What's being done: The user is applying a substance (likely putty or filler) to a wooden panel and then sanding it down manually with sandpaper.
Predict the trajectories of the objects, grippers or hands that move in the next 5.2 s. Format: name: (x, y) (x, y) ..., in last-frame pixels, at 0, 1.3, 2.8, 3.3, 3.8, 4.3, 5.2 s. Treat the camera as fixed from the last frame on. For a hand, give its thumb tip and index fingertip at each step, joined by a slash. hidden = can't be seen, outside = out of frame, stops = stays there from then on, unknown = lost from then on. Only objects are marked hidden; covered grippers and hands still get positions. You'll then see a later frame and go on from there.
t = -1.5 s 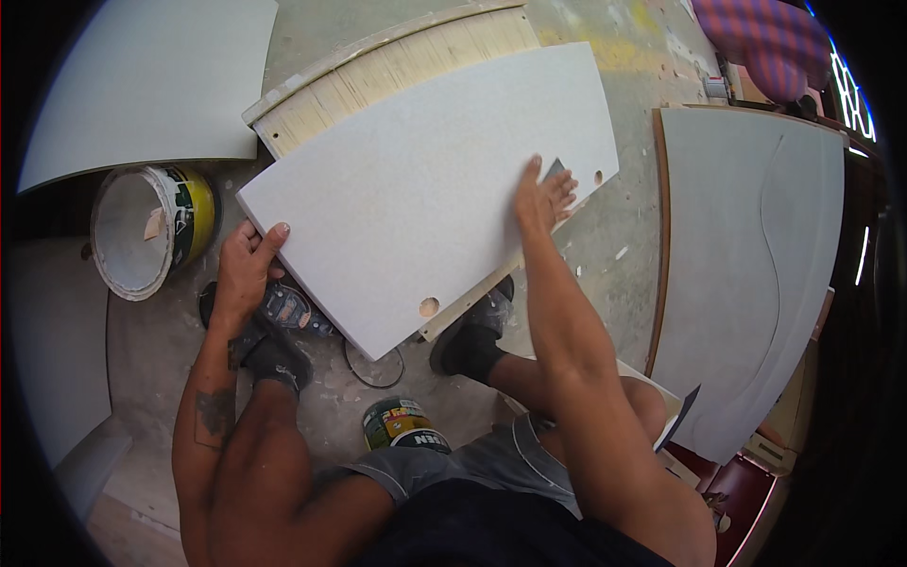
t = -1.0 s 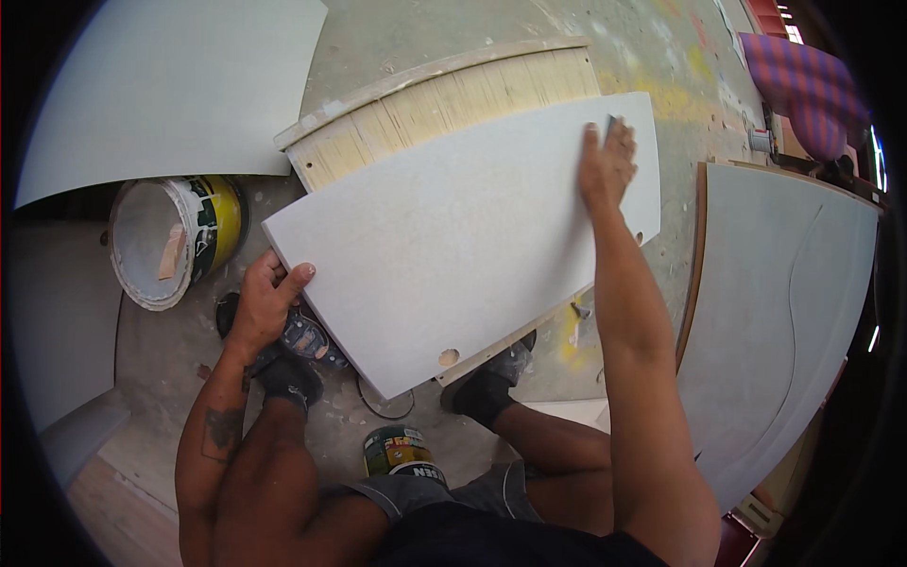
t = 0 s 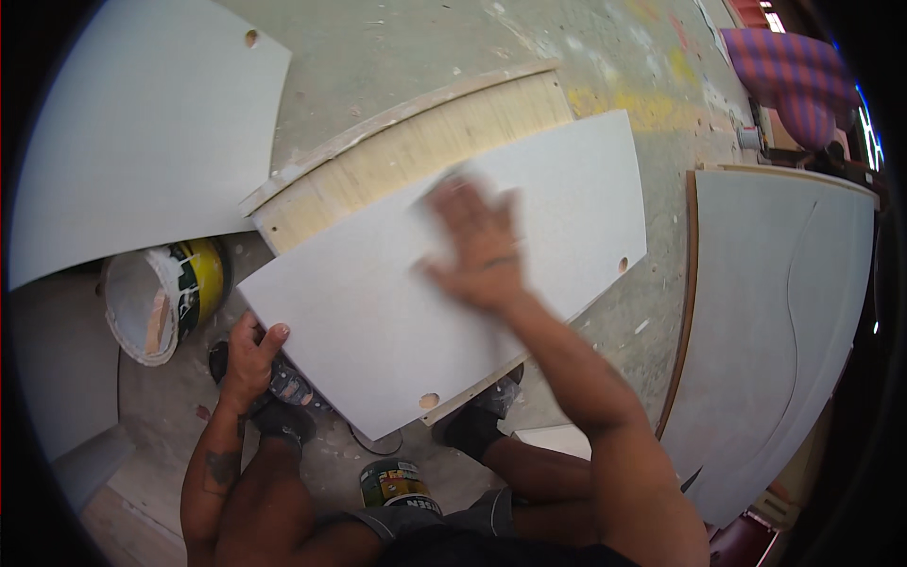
small gray sandpaper piece: (456, 190) (568, 201) (593, 274) (530, 351) hidden hidden hidden
corded electric palm sander: (291, 383) (291, 383) (291, 383) (291, 383) (291, 383) (291, 383) (324, 484)
left hand: (285, 326)/(282, 309) (296, 357)/(260, 314) (403, 228)/(386, 176) (370, 347)/(363, 289) (358, 372)/(338, 339) (274, 385)/(239, 356) (302, 419)/(296, 386)
right hand: (437, 252)/(452, 186) (510, 232)/(558, 191) (589, 286)/(604, 281) (523, 360)/(525, 368) (663, 399)/(659, 368) (582, 471)/(591, 437) (557, 492)/(563, 456)

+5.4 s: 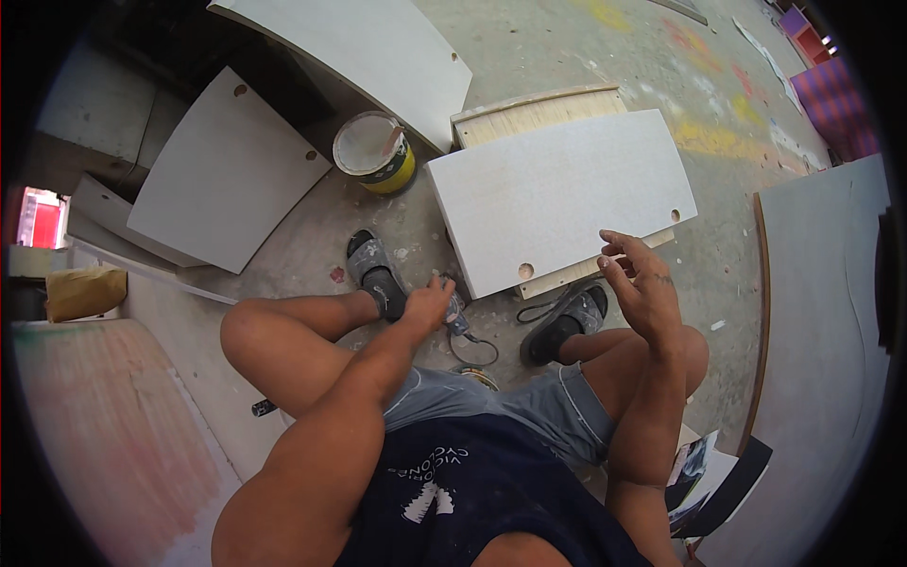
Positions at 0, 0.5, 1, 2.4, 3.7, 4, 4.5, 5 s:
corded electric palm sander: (453, 308) (479, 339) (519, 342) stops
small metal scraper with wooden grip: (690, 466) (690, 466) (690, 466) (748, 419) (597, 204) (592, 214) (589, 240) (577, 248)
wide putty-smeared metal scraper blade: (686, 513) (686, 513) (686, 513) (746, 521) (638, 250) (620, 250) (612, 259) (603, 271)
left hand: (435, 315)/(445, 290) (461, 330)/(477, 312) (431, 308)/(430, 292) (739, 397)/(726, 392) (573, 210)/(589, 190) (585, 237)/(594, 217) (578, 264)/(587, 229) (571, 277)/(580, 249)
right hand: (605, 262)/(607, 237) (621, 281)/(623, 257) (639, 280)/(646, 254) (727, 534)/(745, 525) (658, 255)/(651, 230) (636, 250)/(632, 228) (625, 257)/(622, 237) (616, 267)/(609, 248)

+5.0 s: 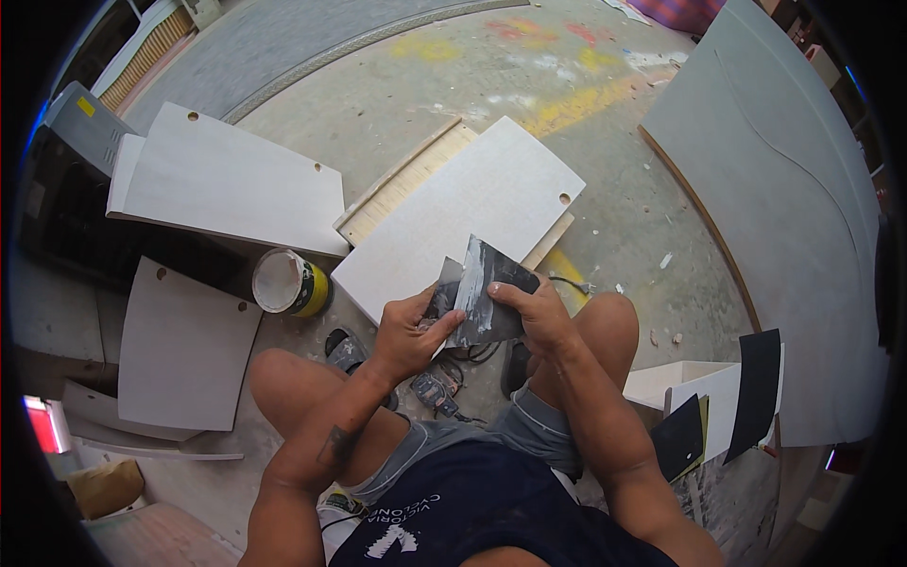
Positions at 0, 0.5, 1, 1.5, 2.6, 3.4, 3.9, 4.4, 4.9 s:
small metal scraper with wooden grip: (445, 293) (441, 292) (439, 311) (446, 306) (431, 284) (443, 310) (453, 317) (447, 302) (504, 250)
wide putty-smeared metal scraper blade: (493, 293) (491, 289) (485, 303) (495, 296) (512, 277) (536, 290) (545, 277) (544, 276) (585, 230)
left hand: (460, 316)/(459, 289) (442, 293)/(444, 277) (455, 315)/(458, 297) (448, 304)/(453, 299) (407, 257)/(423, 268) (436, 276)/(434, 299) (450, 283)/(444, 306) (438, 272)/(432, 293) (488, 241)/(494, 247)
right hand: (495, 286)/(486, 272) (494, 282)/(484, 269) (487, 296)/(478, 286) (502, 288)/(491, 273) (522, 275)/(511, 255) (550, 287)/(536, 259) (556, 280)/(550, 252) (555, 278)/(546, 253) (581, 248)/(591, 216)

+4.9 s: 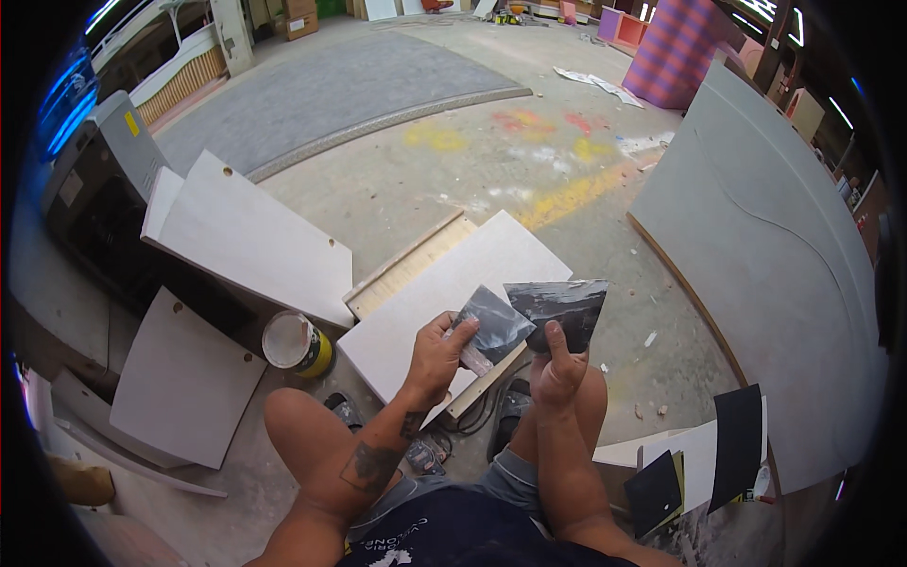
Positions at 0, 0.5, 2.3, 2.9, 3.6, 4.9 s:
small metal scraper with wooden grip: (489, 327) (508, 331) (515, 324) (507, 327) (501, 322) (569, 327)
wide putty-smeared metal scraper blade: (558, 312) (576, 325) (555, 335) (543, 340) (536, 351) (593, 330)
left hand: (476, 321)/(482, 326) (506, 322)/(507, 330) (526, 307)/(510, 317) (517, 311)/(502, 320) (511, 306)/(496, 317) (560, 322)/(540, 317)
right hand: (554, 326)/(564, 300) (553, 339)/(560, 307) (536, 348)/(525, 344) (529, 353)/(532, 324) (525, 359)/(540, 312) (593, 332)/(596, 315)

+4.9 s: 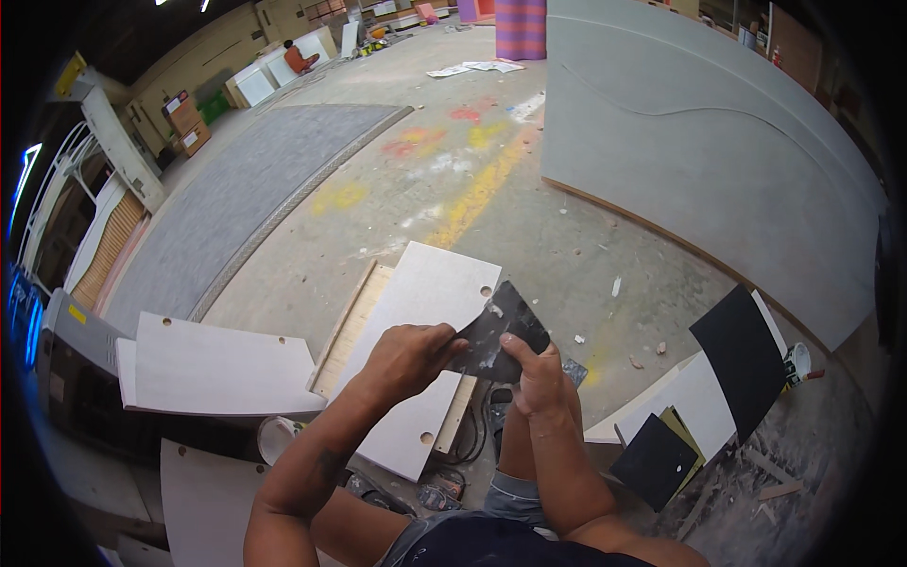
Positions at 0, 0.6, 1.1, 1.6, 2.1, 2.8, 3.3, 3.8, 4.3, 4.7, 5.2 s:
small metal scraper with wooden grip: (475, 344) (537, 285) (481, 290) (444, 358) (398, 378) (392, 393) (404, 391) (403, 382) (395, 381) (402, 385) (405, 384)
wide putty-smeared metal scraper blade: (506, 333) (553, 316) (561, 311) (521, 312) (442, 378) (419, 387) (430, 401) (427, 412) (431, 412) (433, 416) (437, 416)
left hand: (461, 345)/(442, 347) (535, 285)/(528, 285) (485, 267)/(470, 277) (415, 337)/(423, 353) (373, 352)/(381, 366) (374, 375)/(373, 383) (394, 371)/(387, 376) (395, 364)/(390, 369) (389, 360)/(380, 367) (399, 366)/(388, 372) (403, 362)/(394, 367)
right hand: (505, 336)/(504, 316) (554, 326)/(561, 301) (566, 328)/(586, 303) (538, 327)/(553, 302) (480, 361)/(449, 330) (419, 395)/(407, 376) (429, 395)/(415, 382) (429, 389)/(418, 365) (430, 388)/(423, 358) (428, 393)/(425, 366) (435, 391)/(434, 368)

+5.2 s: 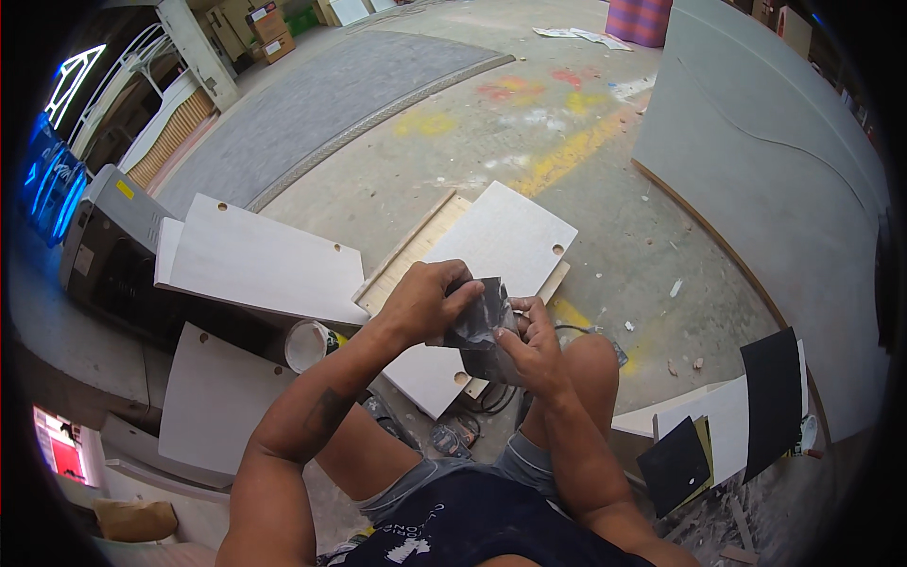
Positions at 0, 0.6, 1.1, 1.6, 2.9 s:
small metal scraper with wooden grip: (472, 313) (513, 310) (514, 279) (502, 285) (579, 276)
wide putty-smeared metal scraper blade: (492, 356) (518, 350) (556, 319) (614, 314) (598, 298)
left hand: (478, 291)/(465, 293) (519, 293)/(501, 291) (513, 255)/(507, 265) (501, 256)/(495, 267) (574, 278)/(576, 269)
right hand: (498, 330)/(503, 307) (526, 324)/(529, 300) (571, 310)/(573, 284) (629, 295)/(609, 278) (605, 304)/(615, 288)

